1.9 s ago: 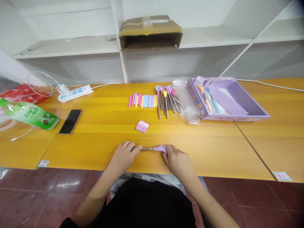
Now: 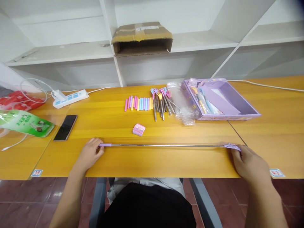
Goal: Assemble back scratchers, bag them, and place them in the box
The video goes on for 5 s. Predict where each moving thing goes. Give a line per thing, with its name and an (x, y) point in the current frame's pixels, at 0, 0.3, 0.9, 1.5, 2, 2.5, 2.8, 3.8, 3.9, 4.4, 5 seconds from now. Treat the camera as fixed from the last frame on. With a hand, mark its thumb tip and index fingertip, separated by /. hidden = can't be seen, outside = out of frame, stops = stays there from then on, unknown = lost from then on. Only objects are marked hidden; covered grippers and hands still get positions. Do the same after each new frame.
purple telescopic back scratcher: (169, 146) (168, 146) (153, 149) (149, 149) (149, 148) (167, 143) (176, 144) (173, 143) (173, 145) (163, 145) (153, 147)
left hand: (103, 145)/(102, 148) (103, 147)/(103, 149) (127, 151)/(131, 149) (137, 152)/(135, 152) (135, 150)/(132, 149) (109, 144)/(109, 142) (109, 145)/(109, 142) (107, 144)/(108, 140) (108, 146)/(110, 142) (119, 150)/(121, 147) (137, 153)/(137, 154)
right hand: (234, 146)/(230, 149) (231, 147)/(228, 150) (178, 149)/(181, 152) (167, 149)/(167, 150) (167, 149)/(168, 152) (221, 145)/(224, 148) (237, 145)/(236, 150) (237, 145)/(236, 149) (232, 145)/(232, 150) (207, 145)/(208, 148) (174, 144)/(175, 149)

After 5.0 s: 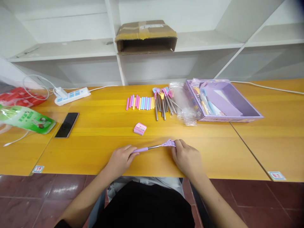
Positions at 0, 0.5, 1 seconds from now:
purple telescopic back scratcher: (154, 147) (138, 106) (129, 107)
left hand: (138, 152)/(138, 153) (136, 120)/(133, 115) (131, 120)/(126, 117)
right hand: (175, 144)/(176, 149) (176, 103)/(181, 102) (182, 107)/(191, 105)

